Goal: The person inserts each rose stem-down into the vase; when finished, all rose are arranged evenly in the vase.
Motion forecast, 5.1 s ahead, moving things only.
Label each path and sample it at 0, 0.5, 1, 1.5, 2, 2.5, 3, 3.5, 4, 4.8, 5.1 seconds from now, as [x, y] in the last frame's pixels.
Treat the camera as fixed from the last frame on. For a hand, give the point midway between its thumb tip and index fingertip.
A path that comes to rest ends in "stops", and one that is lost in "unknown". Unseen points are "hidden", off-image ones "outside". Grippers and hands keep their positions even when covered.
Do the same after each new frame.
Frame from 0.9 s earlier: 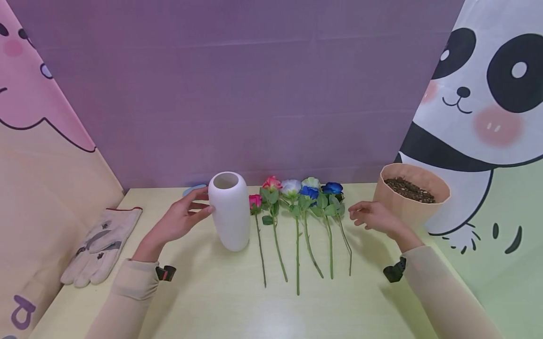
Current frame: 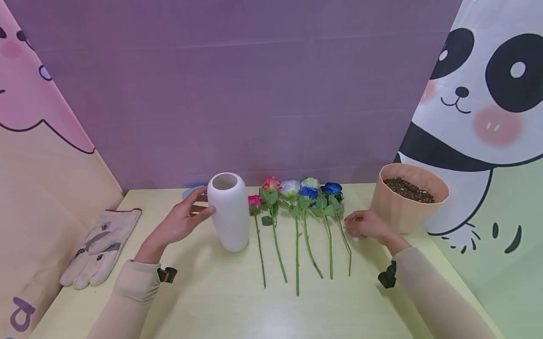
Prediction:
dark blue rose with thin stem: [337, 208] [337, 208] [337, 208] [335, 208] [336, 207] [341, 200] [340, 191] [335, 184] [326, 178] [336, 166] [336, 164]
right hand: [353, 221] [350, 223] [348, 223] [345, 223] [346, 221] [350, 214] [348, 206] [341, 199] [334, 191] [330, 179] [327, 176]

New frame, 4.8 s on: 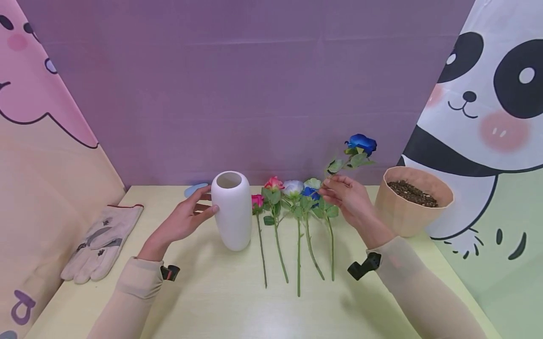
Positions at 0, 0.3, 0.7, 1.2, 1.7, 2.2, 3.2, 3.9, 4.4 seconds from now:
dark blue rose with thin stem: [341, 168] [341, 165] [339, 161] [332, 154] [326, 150] [313, 148] [298, 154] [290, 152] [288, 152]
right hand: [334, 180] [331, 177] [329, 171] [321, 163] [314, 159] [300, 161] [281, 166] [277, 164] [275, 163]

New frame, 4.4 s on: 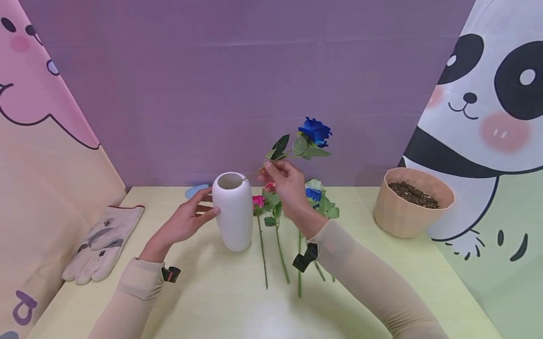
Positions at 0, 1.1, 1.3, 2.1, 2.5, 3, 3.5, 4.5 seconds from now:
dark blue rose with thin stem: [288, 153] [267, 153] [262, 154] [254, 158] [249, 160] [238, 172] [222, 180] [222, 180]
right hand: [276, 164] [262, 169] [259, 172] [256, 175] [255, 176] [258, 180] [271, 181] [309, 188]

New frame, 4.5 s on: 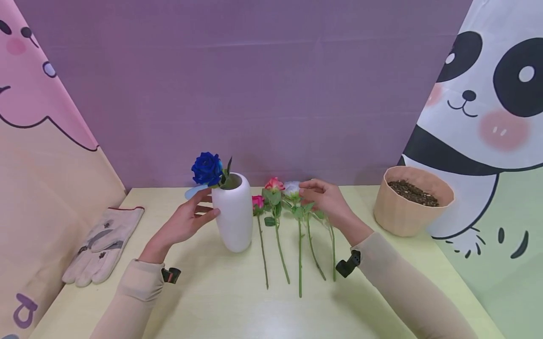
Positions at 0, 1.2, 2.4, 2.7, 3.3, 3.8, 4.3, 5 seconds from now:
pale green-white rose: [330, 225] [330, 225] [329, 223] [327, 223] [329, 217] [327, 211] [319, 204] [313, 191]
right hand: [309, 188] [338, 215] [337, 222] [335, 220] [336, 215] [335, 207] [332, 198] [329, 189]

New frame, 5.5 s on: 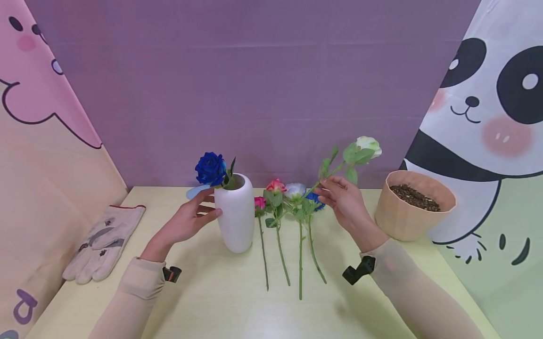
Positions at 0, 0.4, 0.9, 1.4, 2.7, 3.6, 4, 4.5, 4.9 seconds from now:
pale green-white rose: [324, 180] [324, 170] [323, 162] [320, 154] [293, 152] [287, 151] [278, 150] [272, 149] [266, 150]
right hand: [331, 179] [330, 172] [327, 164] [325, 157] [293, 160] [282, 158] [273, 161] [270, 164] [264, 168]

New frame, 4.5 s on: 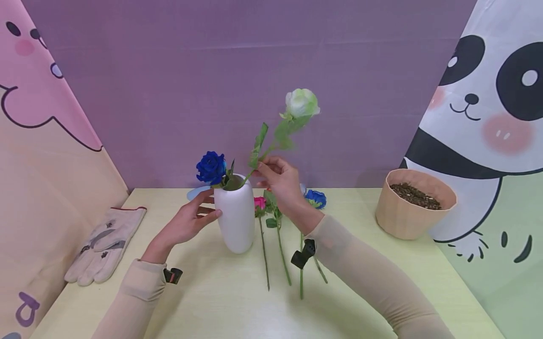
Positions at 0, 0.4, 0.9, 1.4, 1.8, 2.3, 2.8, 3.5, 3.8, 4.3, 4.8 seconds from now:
pale green-white rose: [271, 150] [265, 150] [269, 151] [264, 151] [269, 151] [264, 151] [258, 155] [257, 155] [258, 156] stops
right hand: [269, 164] [264, 168] [261, 168] [257, 175] [261, 171] [258, 172] [254, 178] [256, 177] [256, 178] [258, 180] [268, 185]

